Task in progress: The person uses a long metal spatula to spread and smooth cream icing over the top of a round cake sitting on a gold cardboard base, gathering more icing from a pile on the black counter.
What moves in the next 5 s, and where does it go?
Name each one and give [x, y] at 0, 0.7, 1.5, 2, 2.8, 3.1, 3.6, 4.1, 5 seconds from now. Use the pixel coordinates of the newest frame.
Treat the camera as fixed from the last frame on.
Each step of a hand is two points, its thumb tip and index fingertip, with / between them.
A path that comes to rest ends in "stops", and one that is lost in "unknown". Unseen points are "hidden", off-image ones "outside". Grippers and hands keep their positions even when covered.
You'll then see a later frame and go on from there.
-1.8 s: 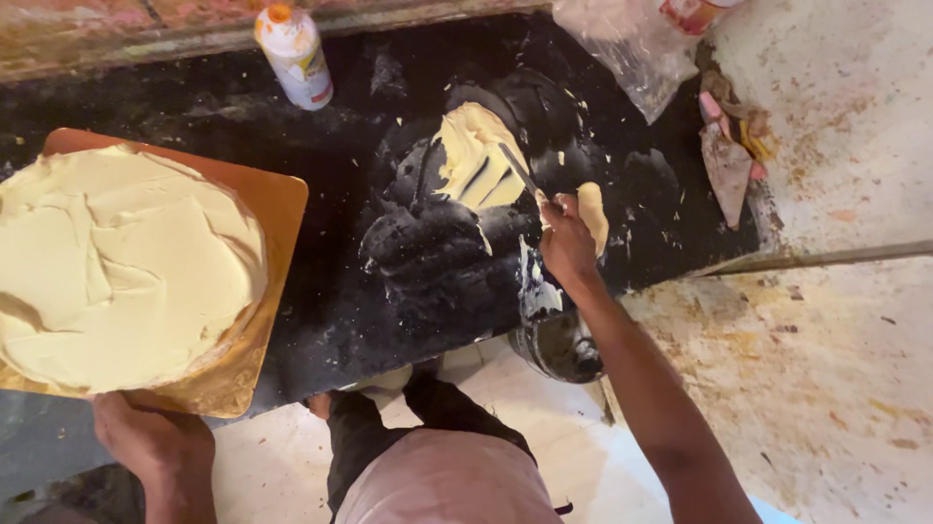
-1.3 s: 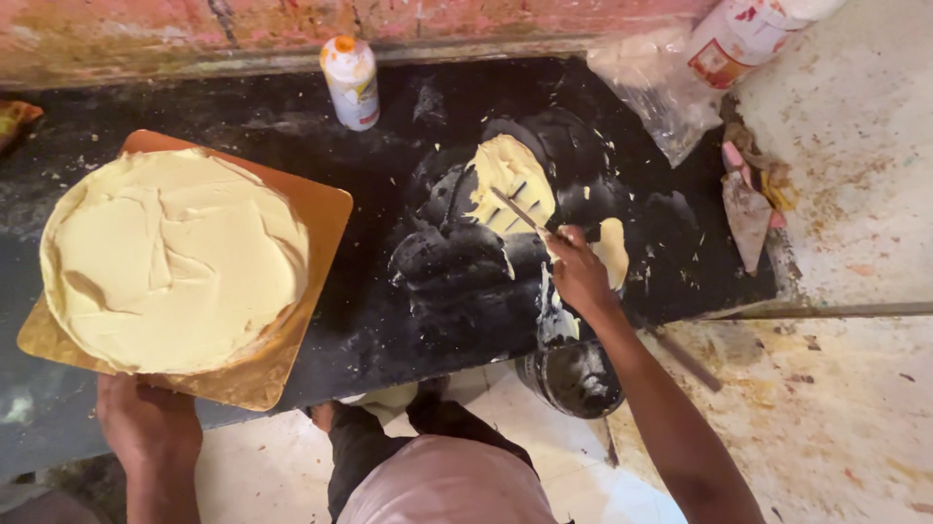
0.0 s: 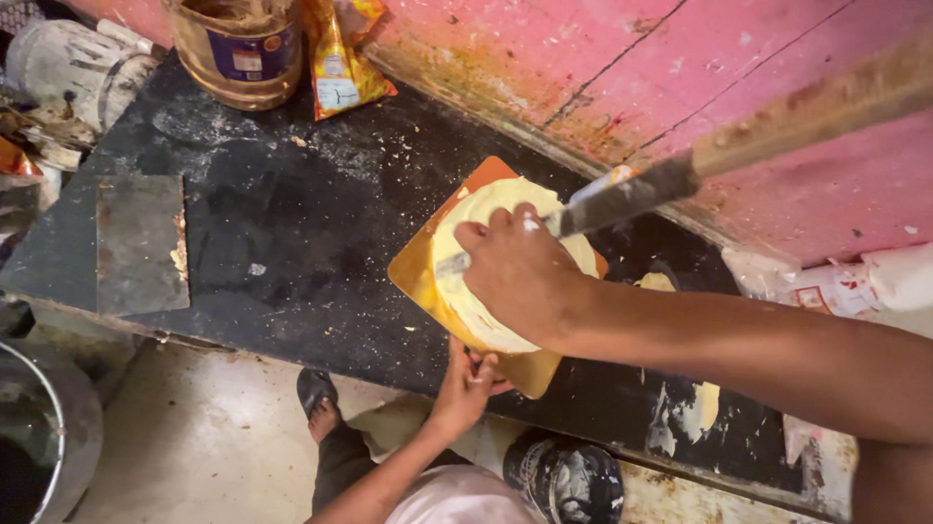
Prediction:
round iced cake on gold cardboard base: [503, 262] [518, 279] [518, 279] [513, 263] [442, 257] [445, 238] [483, 249] [524, 257] [498, 246]
long metal spatula with wooden handle: [641, 192] [638, 92] [626, 118] [774, 368] [662, 523] [686, 367] [652, 385] [682, 354] [669, 264]
left hand: [494, 359]/[476, 327] [484, 353]/[472, 321] [464, 325]/[460, 294] [439, 325]/[435, 286] [390, 308]/[394, 302] [390, 327]/[389, 329] [434, 332]/[426, 316] [484, 353]/[462, 323] [469, 357]/[446, 318]
right hand: [503, 275]/[507, 262] [521, 200]/[514, 200] [495, 220]/[501, 215] [604, 380]/[587, 359] outside [683, 404]/[688, 379] [661, 408]/[650, 385] [720, 380]/[692, 358] [522, 308]/[521, 297]

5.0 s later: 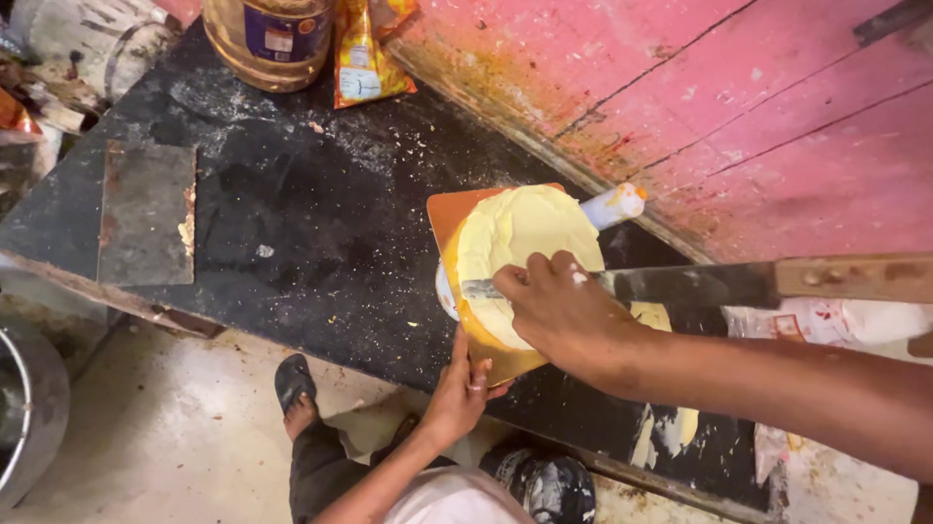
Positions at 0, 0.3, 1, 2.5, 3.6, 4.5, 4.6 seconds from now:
round iced cake on gold cardboard base: [522, 255] [529, 279] [547, 263] [499, 234] [492, 257] [468, 242] [476, 242]
long metal spatula with wooden handle: [700, 284] [642, 124] [732, 308] outside [655, 477] [627, 473] [680, 472]
left hand: [486, 360]/[465, 320] [484, 360]/[463, 320] [470, 324]/[476, 276] [431, 285]/[433, 280] [423, 317]/[427, 307] [386, 306]/[395, 309] [393, 303]/[403, 302]
right hand: [553, 315]/[552, 304] [517, 216]/[519, 208] [578, 337]/[583, 328] outside [643, 501]/[644, 502] [636, 509]/[635, 483] [681, 504]/[691, 481]

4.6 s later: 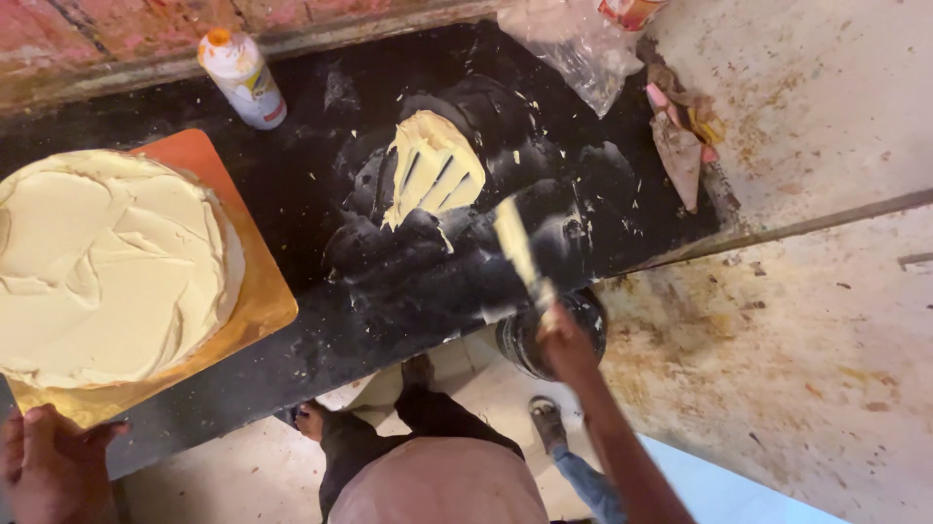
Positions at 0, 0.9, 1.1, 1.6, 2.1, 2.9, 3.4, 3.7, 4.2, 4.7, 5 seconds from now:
round iced cake on gold cardboard base: [109, 271] [117, 265] [96, 271] [86, 279] [82, 278] [154, 267] [110, 293] [74, 295] [88, 308] [104, 286] [114, 272]
long metal spatula with wooden handle: [538, 288] [487, 328] [490, 301] [505, 187] [484, 179] [147, 338] outside outside outside outside outside
left hand: [43, 428]/[57, 415] [51, 405]/[68, 393] [46, 419]/[54, 410] [44, 426]/[75, 424] [45, 423]/[78, 423] [109, 409]/[115, 380] [89, 415]/[103, 377] [71, 417]/[89, 376] [52, 411]/[75, 371] [24, 376]/[56, 340] [1, 336]/[42, 313]
right hand: [554, 319]/[552, 290] [509, 376]/[504, 360] [511, 355]/[511, 325] [518, 232]/[516, 201] [511, 227]/[497, 204] [223, 337]/[166, 333] outside outside outside outside outside

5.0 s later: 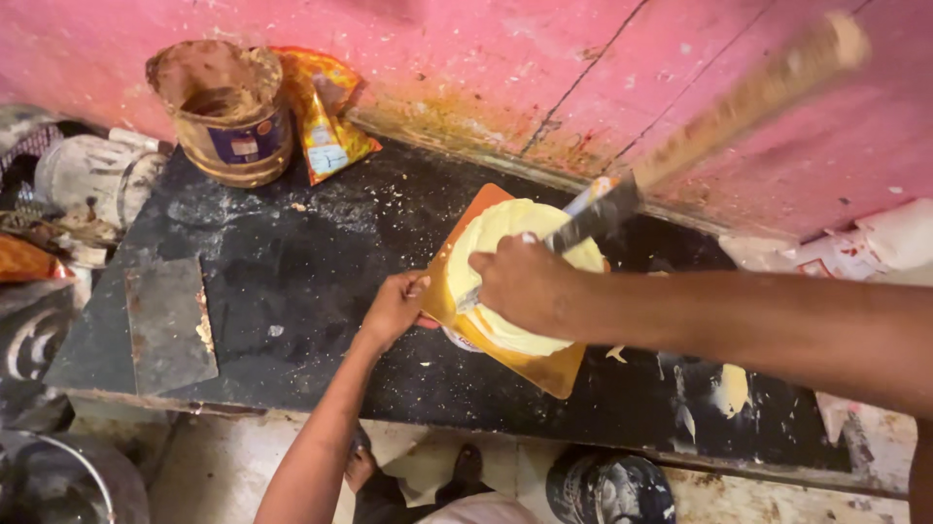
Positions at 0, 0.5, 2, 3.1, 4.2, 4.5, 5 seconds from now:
round iced cake on gold cardboard base: [518, 279] [512, 277] [485, 267] [489, 270] [516, 271] [481, 257] [449, 264]
long metal spatula with wooden handle: [605, 211] [634, 346] [652, 356] [610, 213] [740, 335] [679, 399] [704, 487]
left hand: [429, 279]/[442, 278] [407, 262]/[416, 271] [498, 362]/[473, 355] [480, 358]/[460, 335] [445, 320]/[448, 293] [410, 310]/[401, 301] [395, 330]/[397, 340]
right hand: [522, 297]/[523, 292] [666, 379]/[647, 365] [677, 379]/[661, 357] [505, 287]/[506, 276] [620, 356]/[595, 340] [685, 437]/[680, 413] outside/[709, 498]

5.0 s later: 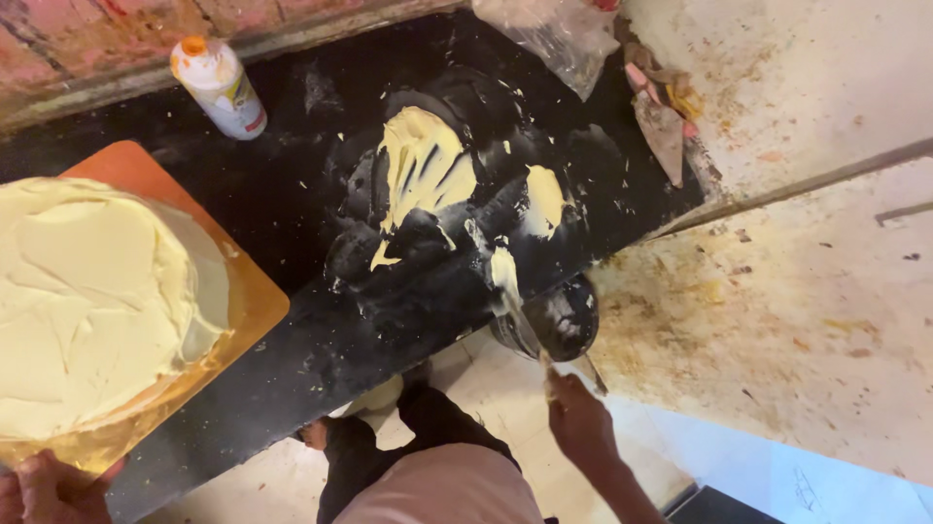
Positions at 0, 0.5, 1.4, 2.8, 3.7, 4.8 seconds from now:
round iced cake on gold cardboard base: [90, 310] [82, 306] [76, 299] [36, 331] [37, 312] [40, 287]
long metal spatula with wooden handle: [539, 352] [511, 239] [478, 182] outside outside [495, 349]
left hand: [40, 458]/[71, 453] [48, 461]/[65, 439] [74, 451]/[92, 428] [94, 462]/[64, 424] [15, 435]/[1, 382] [18, 446]/[8, 403]
right hand: [557, 397]/[545, 362] [529, 276]/[522, 242] [507, 202]/[486, 177] outside outside [508, 400]/[504, 365]

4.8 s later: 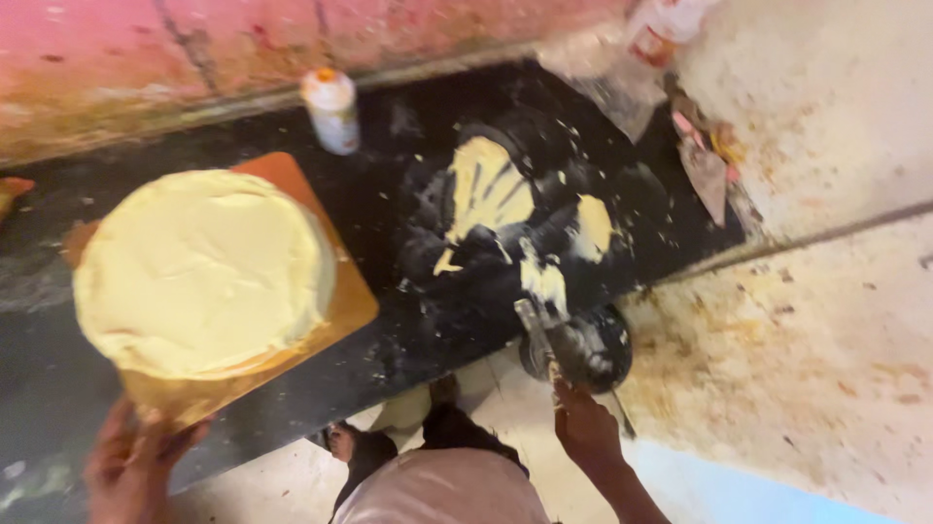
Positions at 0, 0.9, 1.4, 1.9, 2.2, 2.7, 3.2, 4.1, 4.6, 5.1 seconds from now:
round iced cake on gold cardboard base: [204, 277] [239, 281] [296, 292] [296, 292] [296, 292] [296, 292] [188, 328] [155, 328] [148, 341] [160, 336]
long metal spatula with wooden handle: [550, 361] [556, 347] [591, 272] [579, 325] [582, 374] [608, 355] [423, 297] [71, 227] outside outside
left hand: [156, 418]/[146, 382] [154, 398]/[160, 381] [244, 434]/[199, 419] [384, 440]/[356, 429] [420, 439]/[403, 428] [309, 412]/[313, 397] [340, 336]/[319, 334] [305, 378]/[294, 361] [277, 387]/[267, 361] [261, 387]/[254, 360]
right hand: [563, 410]/[559, 376] [571, 368]/[568, 342] [602, 288]/[598, 266] [584, 358]/[586, 333] [591, 414]/[588, 394] [620, 383]/[613, 365] [477, 302]/[425, 284] [104, 383]/[114, 366] [54, 362]/[70, 347] outside

